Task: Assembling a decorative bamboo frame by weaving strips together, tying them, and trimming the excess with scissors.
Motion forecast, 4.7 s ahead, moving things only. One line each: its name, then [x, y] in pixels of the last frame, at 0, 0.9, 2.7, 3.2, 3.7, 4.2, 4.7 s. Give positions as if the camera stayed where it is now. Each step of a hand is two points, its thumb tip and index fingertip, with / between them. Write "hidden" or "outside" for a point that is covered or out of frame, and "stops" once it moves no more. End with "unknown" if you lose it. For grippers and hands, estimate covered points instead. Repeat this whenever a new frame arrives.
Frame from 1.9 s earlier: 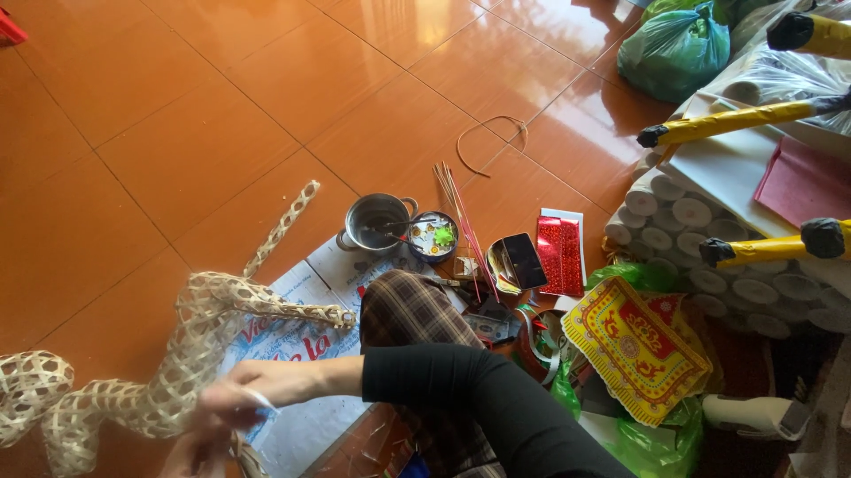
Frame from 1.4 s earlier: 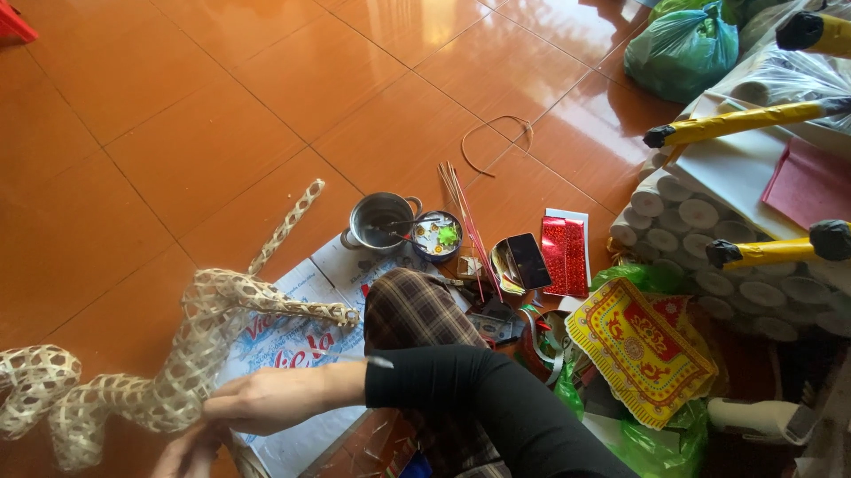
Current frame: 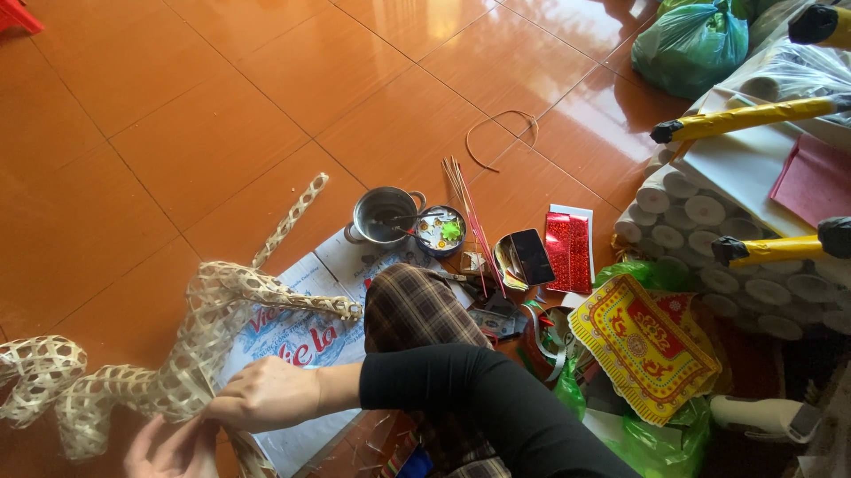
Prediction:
woven bamboo leg tube: [253, 458] [257, 453] outside outside [174, 437] [253, 448] [312, 443]
red-handled scissors: hidden hidden [461, 340] [462, 337] [445, 337] [366, 432] [370, 409]
thin silvery tie strip: hidden hidden [170, 418] [196, 438] [142, 421] [219, 390] [312, 390]
left hand: [217, 421]/[160, 419] [222, 420]/[218, 419] [131, 444]/[149, 425] [123, 471]/[153, 449] [130, 430]/[180, 395] [205, 384]/[243, 367] [301, 381]/[319, 370]
right hand: [219, 406]/[217, 409] [220, 412]/[215, 419] [436, 384]/[443, 384] [471, 346]/[466, 333] [444, 344]/[443, 346] [386, 430]/[364, 460] [391, 377]/[356, 441]

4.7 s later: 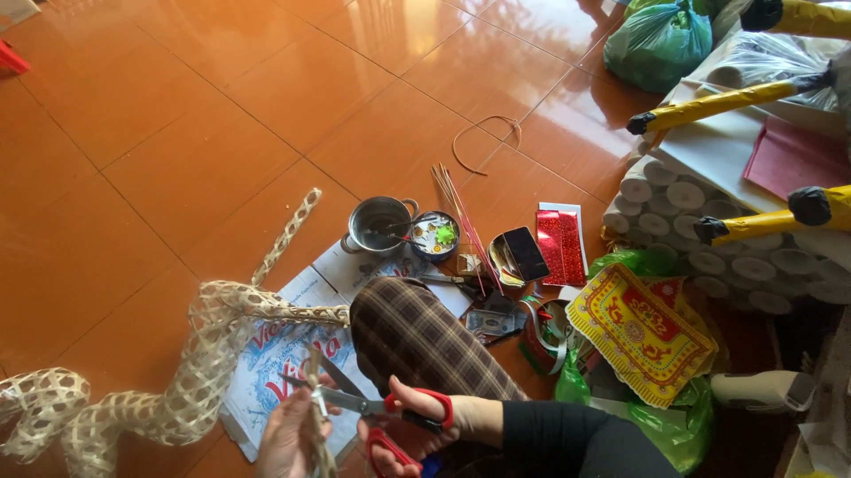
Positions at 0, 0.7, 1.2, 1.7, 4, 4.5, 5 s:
woven bamboo horse frame: [202, 372] [202, 372] [202, 372] [202, 372] [207, 387] [248, 425] [252, 418]
woven bamboo leg tube: [320, 451] [320, 449] [302, 462] [310, 457] [312, 333] [324, 354] [313, 350]
red-handled scissors: [376, 410] [364, 395] [370, 424] stops
left hand: [306, 390]/[323, 379] [310, 391]/[301, 375] [282, 398]/[297, 383] [277, 380]/[265, 353] [214, 422]/[187, 409] [273, 445]/[278, 440] outside
right hand: [394, 377]/[365, 442] [351, 407]/[375, 426] [377, 448]/[367, 434] [283, 385]/[268, 403] [208, 292]/[207, 297] [203, 321]/[212, 327] [216, 314]/[211, 315]

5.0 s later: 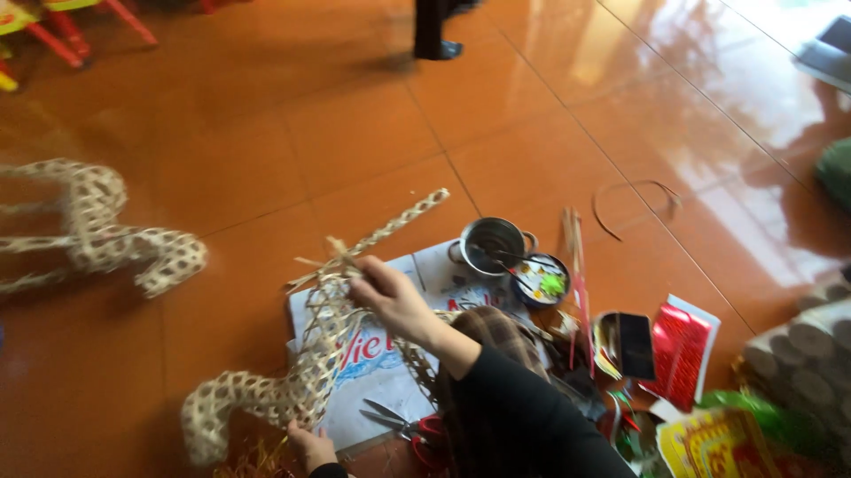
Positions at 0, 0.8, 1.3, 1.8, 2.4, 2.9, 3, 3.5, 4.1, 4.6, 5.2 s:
woven bamboo horse frame: [314, 365] [322, 354] [300, 322] [220, 257] [199, 271] [219, 277] [228, 281] [246, 288] [255, 290] [250, 294] [258, 298]
woven bamboo leg tube: [415, 356] [419, 342] [410, 358] [414, 369] [377, 343] [296, 320] [300, 319] [302, 326] [310, 331] [305, 334] [305, 337]
left hand: [307, 428]/[293, 422] [289, 397]/[305, 404] [274, 362]/[289, 365] [198, 329]/[200, 324] [244, 338]/[168, 336] [251, 340]/[168, 331] [255, 341]/[182, 335] [273, 340]/[220, 317] [282, 346]/[205, 350] [266, 354]/[199, 351] [276, 349]/[213, 345]
right hand: [350, 284]/[344, 281] [360, 276]/[359, 277] [337, 293]/[338, 292] [320, 315]/[323, 311] [315, 322]/[323, 324] [299, 330]/[284, 311] [299, 330]/[288, 311] [296, 336]/[286, 321] [314, 334]/[325, 342] [308, 337]/[311, 344] [306, 342]/[298, 339]

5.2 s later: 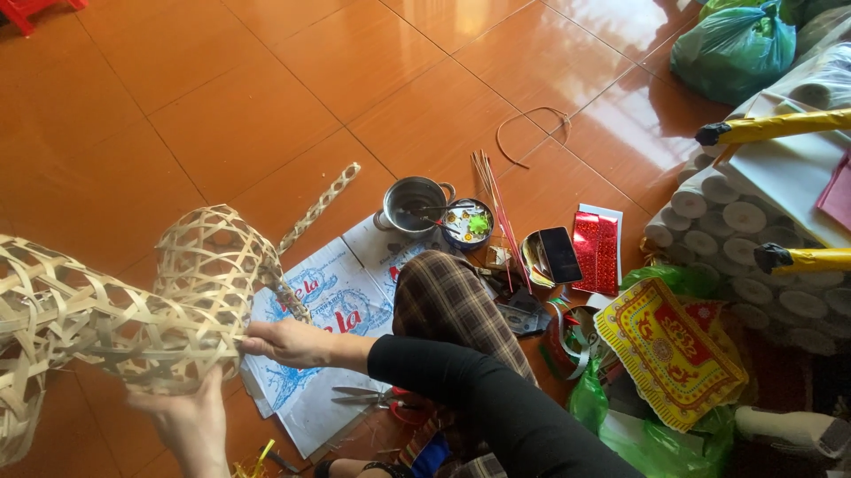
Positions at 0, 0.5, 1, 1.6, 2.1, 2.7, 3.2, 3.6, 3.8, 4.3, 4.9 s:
woven bamboo horse frame: [179, 321] [182, 327] [185, 330] [188, 332] [184, 341] [183, 333] [186, 352] [203, 343] [201, 346] [201, 343] [233, 354]
woven bamboo leg tube: [243, 343] [250, 344] [254, 341] [328, 377] [290, 394] [314, 360] [289, 397] [274, 392] [281, 391] [280, 393] [336, 436]
left hand: [215, 364]/[139, 383] [211, 386]/[145, 390] [214, 389]/[147, 394] [242, 373]/[168, 398] [257, 358]/[207, 385] [256, 374]/[225, 385] [266, 368]/[249, 370] [268, 363]/[269, 373] [258, 362]/[241, 374] [257, 368]/[228, 381] [235, 398]/[236, 391]
right hand: [244, 346]/[239, 348] [244, 347]/[240, 361] [242, 354]/[255, 363] [261, 343]/[258, 355] [272, 342]/[267, 357] [266, 345]/[286, 344] [277, 334]/[286, 348] [273, 339]/[263, 344] [270, 345]/[277, 359] [269, 345]/[271, 356] [290, 422]/[294, 405]

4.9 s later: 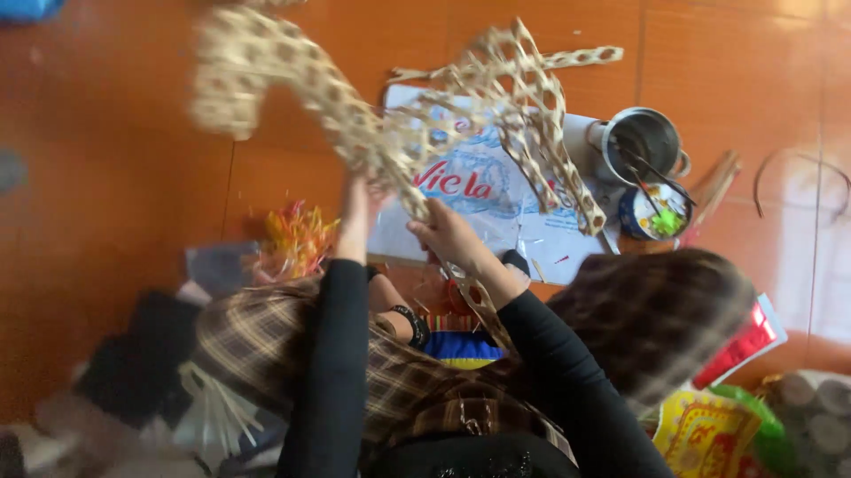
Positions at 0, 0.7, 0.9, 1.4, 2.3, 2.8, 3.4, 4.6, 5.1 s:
woven bamboo horse frame: [412, 130] [418, 161] [418, 162] [420, 146] [454, 160] stops
woven bamboo leg tube: [468, 285] [430, 273] [431, 276] [435, 260] [454, 265] stops
thin silvery tie strip: hidden hidden hidden hidden hidden [546, 202] [398, 163] [417, 202] [416, 197]
left hand: [374, 164]/[374, 158] [397, 186]/[397, 216] [392, 186]/[396, 205] [395, 178]/[384, 184] [486, 262]/[481, 259] [528, 195]/[534, 177] [432, 189]/[430, 184] [405, 209]/[407, 199] [407, 212]/[402, 201]
right hand: [409, 227]/[416, 216] [397, 224]/[404, 235] [397, 222]/[403, 233] [527, 221]/[538, 196] [577, 241]/[584, 224] [570, 233]/[577, 220] [542, 211]/[540, 213] [444, 190]/[447, 193] [431, 189]/[435, 190]

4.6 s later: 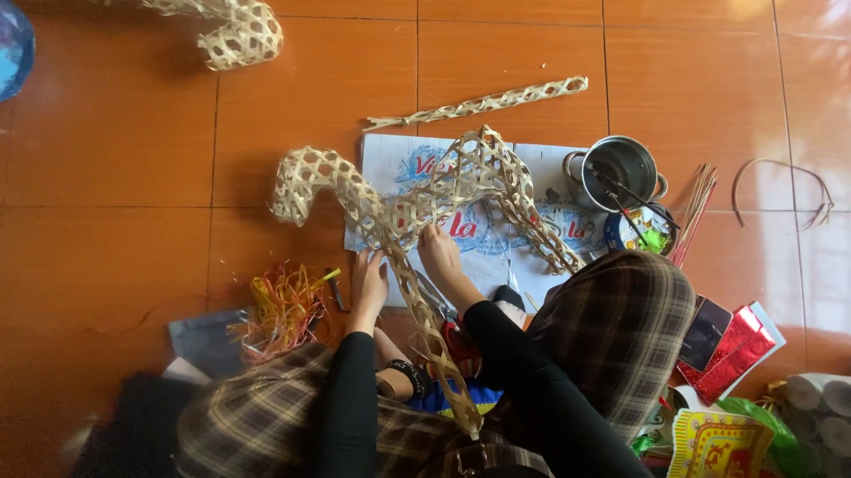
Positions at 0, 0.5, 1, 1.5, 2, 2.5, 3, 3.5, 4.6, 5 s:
thin silvery tie strip: [396, 252] [395, 246] hidden hidden hidden [377, 236] [389, 233] [375, 223] [357, 239] [390, 234]
left hand: [384, 262]/[385, 251] [388, 261]/[382, 250] [394, 263]/[394, 237] [410, 249]/[409, 242] [395, 244]/[389, 237] [371, 234]/[376, 238] [403, 246]/[400, 239] [402, 241]/[402, 241] [389, 234]/[388, 232] [377, 219]/[394, 224]
right hand: [422, 237]/[426, 239] [409, 237]/[414, 238] [402, 249]/[402, 238] [417, 242]/[427, 261] [406, 243]/[403, 244] [408, 239]/[404, 246] [398, 238]/[395, 239] [408, 237]/[405, 242] [408, 235]/[411, 244] [418, 237]/[422, 245]

